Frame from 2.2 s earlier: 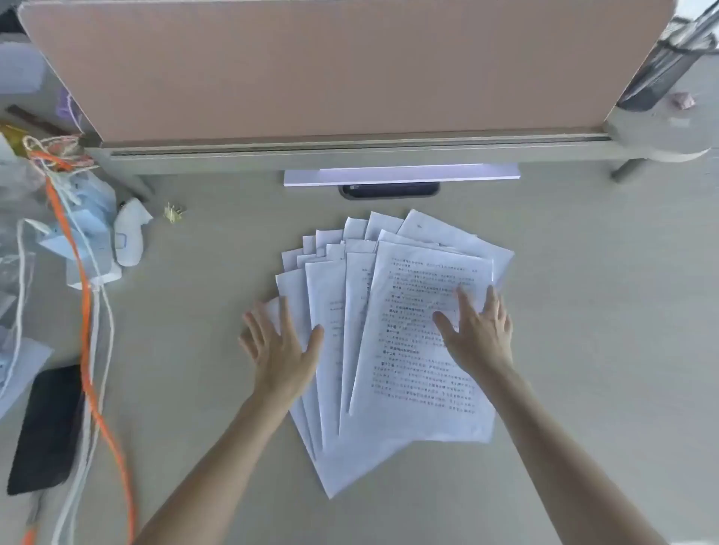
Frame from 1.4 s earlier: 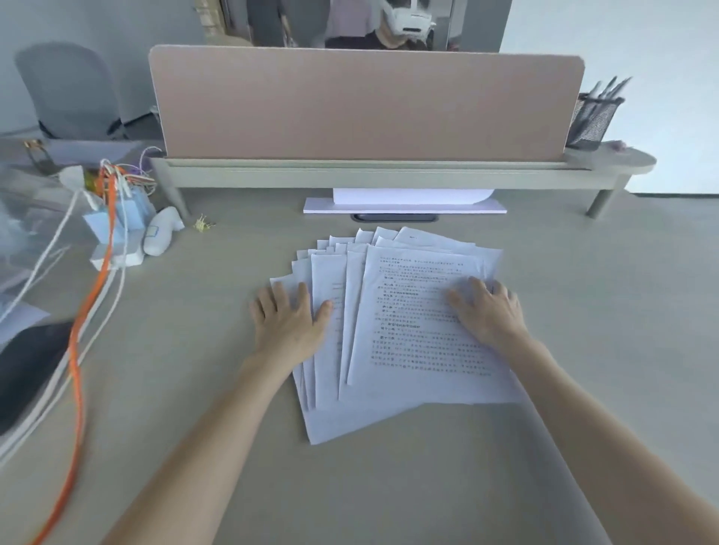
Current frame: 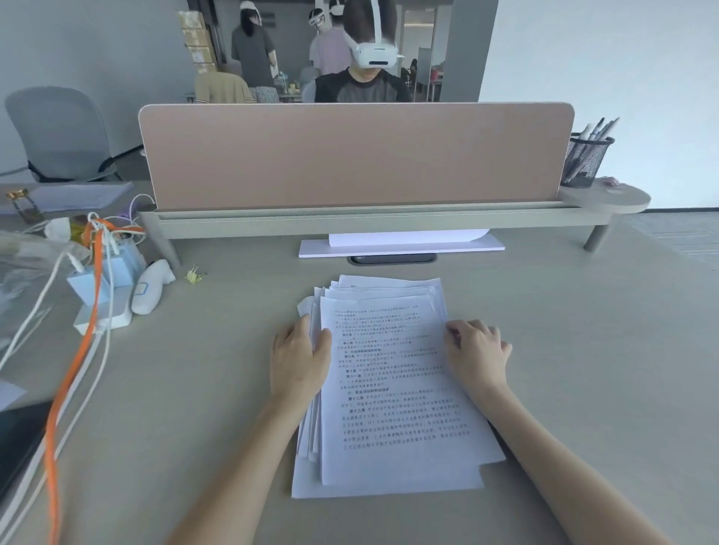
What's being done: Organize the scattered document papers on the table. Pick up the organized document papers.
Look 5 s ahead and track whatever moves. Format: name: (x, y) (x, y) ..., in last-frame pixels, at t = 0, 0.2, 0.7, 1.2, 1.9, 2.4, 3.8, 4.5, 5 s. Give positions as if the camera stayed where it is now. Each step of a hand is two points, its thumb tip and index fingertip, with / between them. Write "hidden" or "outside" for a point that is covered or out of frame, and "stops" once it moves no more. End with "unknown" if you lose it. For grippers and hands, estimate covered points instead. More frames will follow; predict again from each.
stack of white printed papers: (389, 380) (390, 379) (387, 377) (389, 354) (388, 261) (389, 268) (395, 276) stops
left hand: (325, 332)/(318, 334) (326, 331)/(305, 306) (342, 330)/(340, 315) (347, 323)/(348, 306) (340, 252)/(342, 244) (348, 271)/(354, 255) (356, 307)/(363, 292) (365, 313)/(366, 298) (368, 310)/(361, 299)
right hand: (455, 332)/(447, 335) (450, 333)/(451, 342) (434, 329)/(423, 324) (442, 319)/(427, 318) (453, 238)/(455, 221) (461, 200)/(468, 179) (457, 195)/(459, 147) (451, 294)/(442, 275) (449, 277)/(446, 255)

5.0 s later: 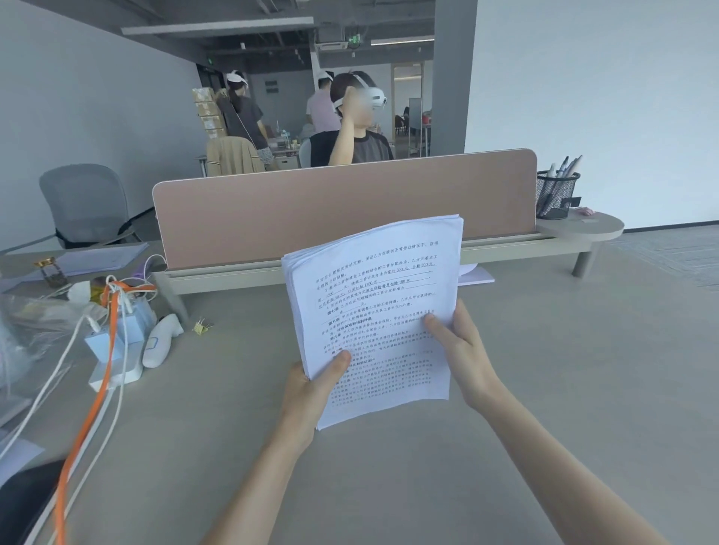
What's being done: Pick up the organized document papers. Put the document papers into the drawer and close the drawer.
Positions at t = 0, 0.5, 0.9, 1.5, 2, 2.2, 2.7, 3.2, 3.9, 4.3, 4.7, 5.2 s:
stack of white printed papers: (376, 318) (374, 310) (375, 306) (496, 407) outside outside outside outside outside outside outside outside
left hand: (353, 352)/(347, 341) (348, 350)/(349, 350) (353, 342)/(347, 341) (442, 397)/(455, 401) outside outside outside outside outside outside outside outside
right hand: (426, 315)/(424, 295) (421, 325)/(420, 309) (427, 334)/(427, 332) (569, 420)/(589, 434) outside outside unknown

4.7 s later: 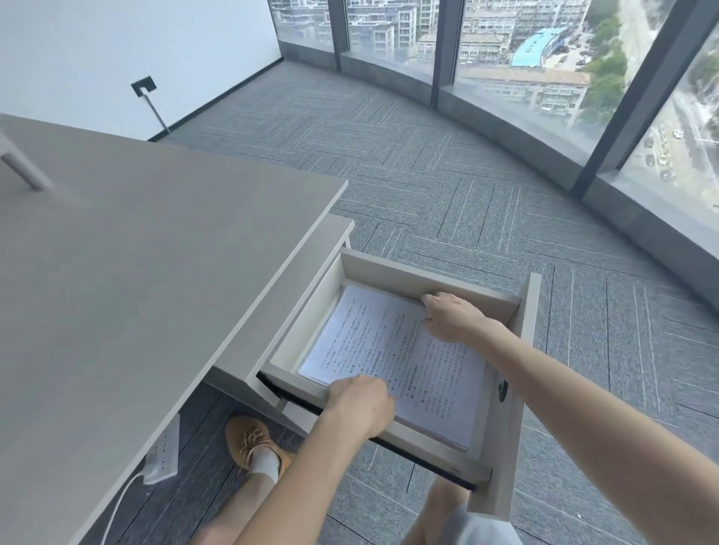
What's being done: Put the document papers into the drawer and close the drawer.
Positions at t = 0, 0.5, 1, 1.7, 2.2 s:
light grey desk drawer: (399, 374) (399, 374) (399, 367) (354, 342) (331, 327)
left hand: (387, 386)/(373, 390) (332, 313)/(331, 294) (272, 321)/(272, 258) (272, 301)/(284, 238) (256, 301)/(282, 237)
right hand: (434, 318)/(432, 312) (510, 339)/(469, 305) (524, 389)/(512, 347) (406, 356)/(421, 308) (343, 332)/(363, 289)

